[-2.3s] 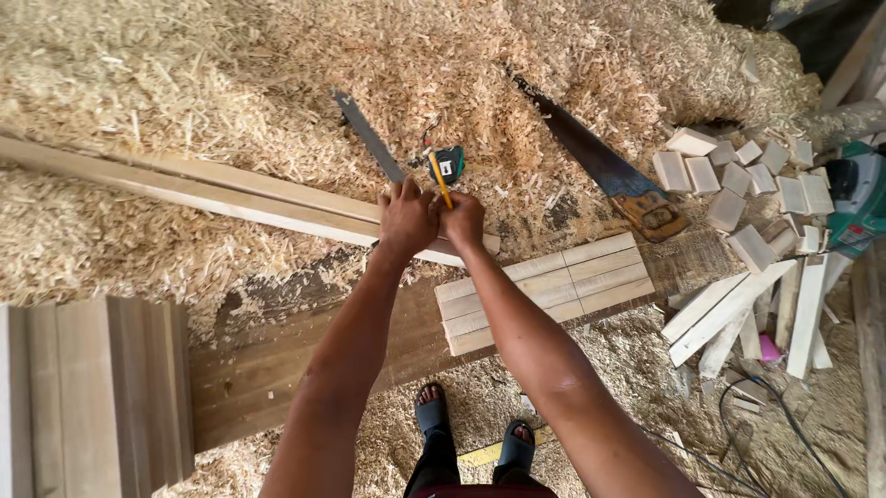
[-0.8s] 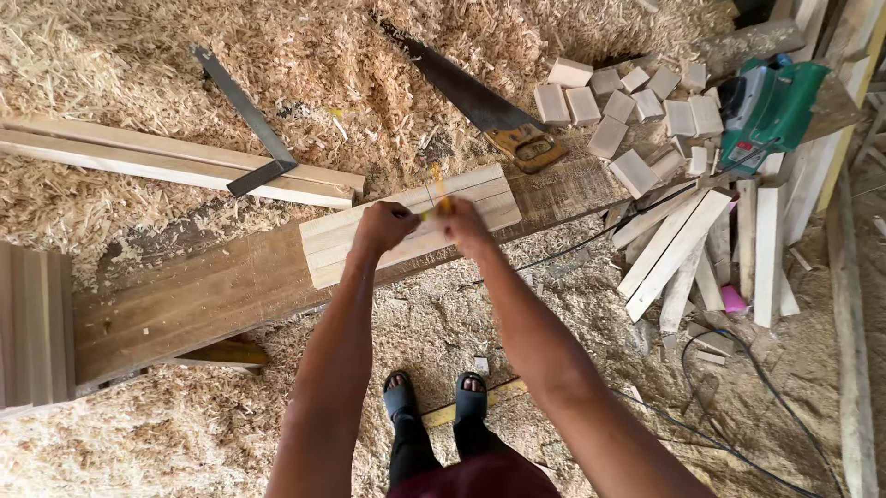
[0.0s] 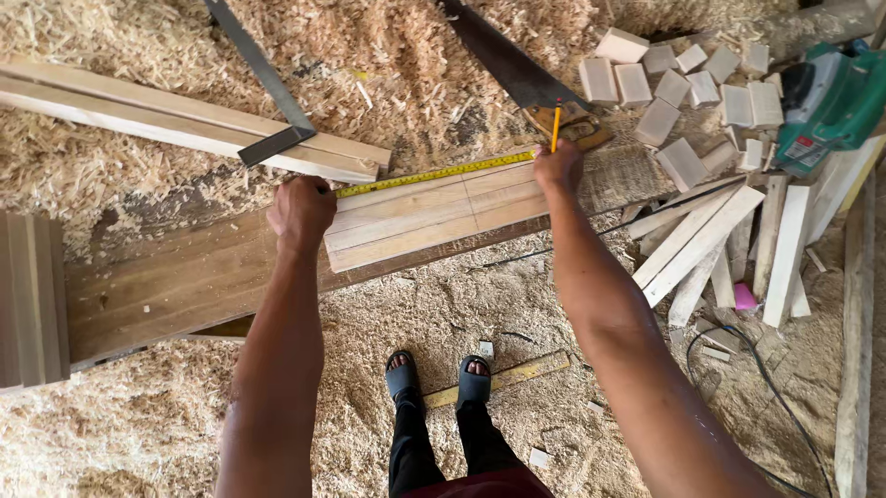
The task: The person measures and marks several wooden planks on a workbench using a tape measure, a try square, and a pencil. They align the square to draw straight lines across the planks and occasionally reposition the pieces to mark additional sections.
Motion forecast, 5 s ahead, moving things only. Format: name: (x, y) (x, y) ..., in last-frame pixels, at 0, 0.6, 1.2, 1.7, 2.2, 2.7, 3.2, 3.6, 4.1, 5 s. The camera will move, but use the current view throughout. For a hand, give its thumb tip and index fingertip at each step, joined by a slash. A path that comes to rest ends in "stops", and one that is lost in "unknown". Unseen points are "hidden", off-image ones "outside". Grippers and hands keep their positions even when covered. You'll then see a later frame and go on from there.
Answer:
green and black tape measure: (318, 194) (320, 197) (316, 210) (323, 214) (324, 214) (323, 214) (320, 215) stops
yellow pencil: (556, 127) (466, 125) (397, 170) (411, 203) (409, 213) stops
left hand: (327, 196)/(331, 192) (328, 197)/(333, 195) (327, 209)/(333, 211) (329, 210)/(342, 215) (330, 209)/(344, 215) (331, 210)/(344, 216) (331, 209)/(344, 215) (330, 209)/(342, 216) stops
right hand: (539, 143)/(552, 144) (449, 140)/(459, 164) (374, 163)/(375, 192) (354, 207)/(359, 202) (364, 212)/(367, 214) (364, 212)/(366, 215) (364, 213)/(365, 216) (364, 212)/(366, 215) (365, 211)/(366, 216) (360, 199)/(358, 195)

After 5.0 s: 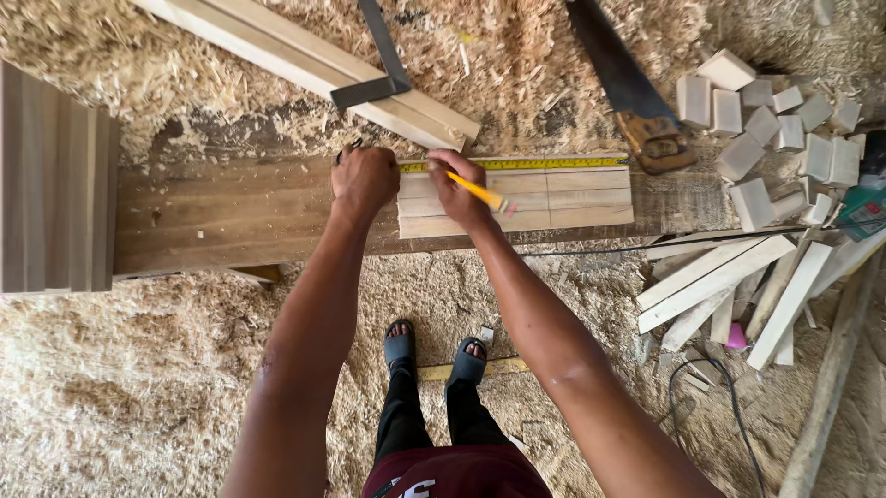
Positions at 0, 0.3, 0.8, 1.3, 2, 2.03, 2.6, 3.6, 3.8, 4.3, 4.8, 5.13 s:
green and black tape measure: (383, 169) (420, 170) (462, 174) (373, 142) (291, 158) (290, 157) (273, 175) stops
metal try square: (383, 41) (383, 41) (383, 41) (383, 41) (383, 41) (383, 41) outside (499, 42) (528, 61) (579, 152) (549, 152) (535, 153)
yellow pencil: (476, 191) (485, 192) (558, 187) (431, 158) (356, 193) (356, 195) (393, 92) (526, 56) (562, 93) (524, 173) (498, 171) (492, 170)
left hand: (387, 166)/(392, 175) (419, 166)/(422, 170) (450, 162)/(452, 162) (385, 139)/(385, 132) (337, 167)/(331, 161) (336, 166)/(330, 159) (387, 117)/(380, 88) (488, 62)/(480, 52) (496, 66)/(482, 76) (478, 147)/(466, 157) (450, 201)/(440, 228) (471, 201)/(442, 225)
right hand: (429, 165)/(428, 161) (466, 158)/(457, 149) (547, 154)/(543, 148) (411, 125)/(406, 119) (337, 168)/(329, 165) (336, 167)/(328, 163) (373, 79)/(363, 54) (504, 10)/(504, 12) (525, 60)/(528, 52) (527, 148)/(522, 121) (492, 149)/(493, 131) (478, 158)/(484, 144)

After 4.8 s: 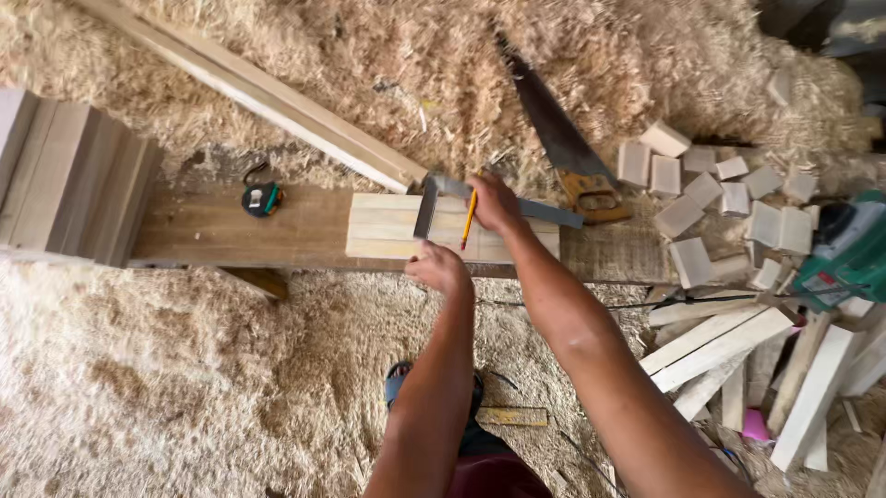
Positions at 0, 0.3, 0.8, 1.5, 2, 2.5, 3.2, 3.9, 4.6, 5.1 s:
metal try square: (493, 201) (482, 200) (476, 209) (485, 241) (489, 263) (505, 283) (504, 306) (481, 274) (500, 279) (481, 226)
yellow pencil: (469, 217) (465, 216) (461, 222) (467, 246) (471, 264) (500, 275) (510, 291) (479, 278) (501, 280) (480, 244)
bundle of short pale wooden planks: (453, 230) (453, 231) (451, 234) (448, 262) (448, 278) (466, 282) (479, 271) (467, 239) stops
left hand: (425, 239)/(417, 263) (445, 242)/(419, 261) (449, 245)/(422, 269) (453, 250)/(404, 279) (455, 265)/(401, 283) (478, 275)/(425, 258) (482, 264)/(472, 225) (479, 241)/(502, 211) (507, 201)/(510, 181) (412, 188)/(422, 179)
right hand: (465, 198)/(466, 183) (453, 205)/(458, 193) (445, 216)/(456, 207) (454, 242)/(458, 230) (458, 257)/(470, 251) (489, 269)/(501, 270) (503, 283)/(502, 287) (471, 262)/(472, 268) (492, 267)/(496, 269) (481, 234)/(491, 229)

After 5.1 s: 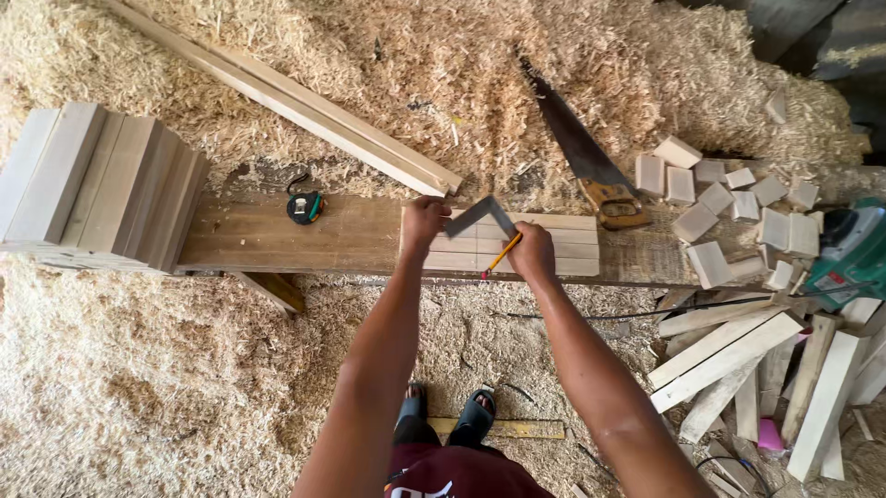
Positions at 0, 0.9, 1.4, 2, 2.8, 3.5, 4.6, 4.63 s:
metal try square: (511, 232) (399, 196) (398, 181) (411, 160) (438, 99) (423, 112) (416, 209) (417, 208)
yellow pencil: (503, 253) (491, 256) (449, 209) (467, 173) (482, 127) (487, 132) (487, 253) (488, 252)
pair of long wooden beams: (291, 100) (291, 100) (300, 114) (313, 95) (331, 66) (337, 66) (352, 121) (352, 121)
left hand: (441, 199)/(449, 191) (386, 232)/(384, 229) (388, 206)/(385, 206) (401, 190)/(405, 193) (429, 119)/(426, 118) (413, 140)/(412, 136) (405, 240)/(409, 234) (405, 240)/(409, 234)
right hand: (503, 243)/(514, 238) (476, 251)/(492, 214) (436, 208)/(456, 168) (460, 174)/(470, 136) (476, 124)/(482, 88) (476, 125)/(486, 98) (470, 280)/(481, 209) (471, 280)/(482, 209)

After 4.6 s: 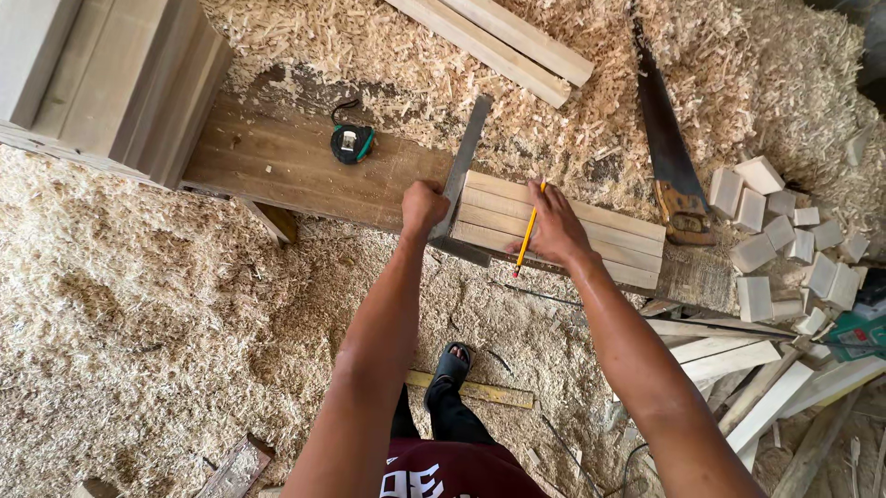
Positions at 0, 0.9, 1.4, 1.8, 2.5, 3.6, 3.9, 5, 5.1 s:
metal try square: (464, 162) (460, 175) (456, 176) (458, 177) (458, 149) (598, 253) (605, 260) (601, 273) (600, 279)
yellow pencil: (529, 228) (531, 238) (530, 237) (528, 239) (539, 207) (571, 282) (571, 288) (605, 302) (614, 318)
left hand: (442, 195)/(447, 189) (448, 204)/(451, 199) (453, 203)/(455, 196) (453, 205)/(459, 195) (436, 159)/(436, 166) (564, 213)/(579, 181) (601, 233)/(614, 200) (608, 261)/(618, 217) (604, 268)/(616, 218)
right hand: (504, 254)/(532, 179) (513, 271)/(528, 187) (510, 271)/(527, 189) (508, 271)/(525, 191) (513, 208)/(546, 152) (587, 270)/(607, 261) (593, 278)/(614, 270) (609, 287)/(621, 281) (622, 289)/(627, 280)

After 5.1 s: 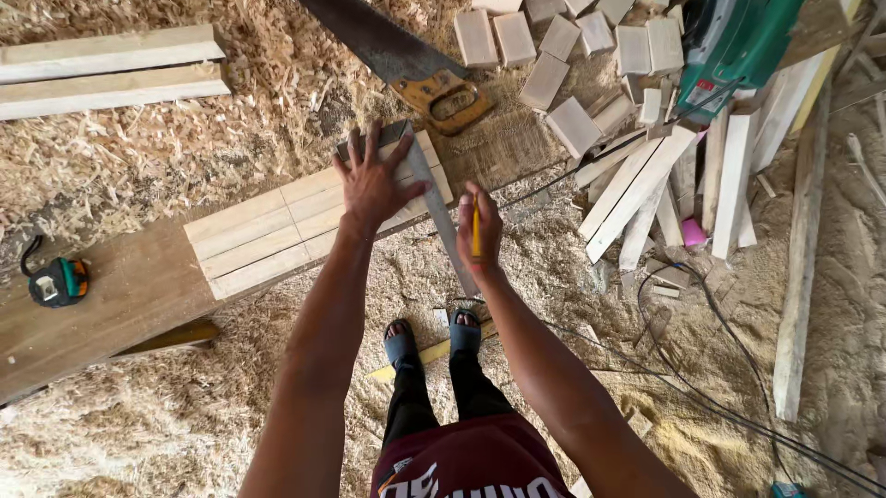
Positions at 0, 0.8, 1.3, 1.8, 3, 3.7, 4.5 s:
yellow pencil: (476, 230) (480, 227) (482, 233) (493, 235) (474, 185) (469, 202) (441, 88)
right hand: (464, 200)/(466, 186) (452, 205)/(453, 201) (450, 205)/(451, 204) (457, 216)/(457, 220) (437, 167)/(438, 174) (442, 175)/(437, 177) (421, 111)/(425, 113)

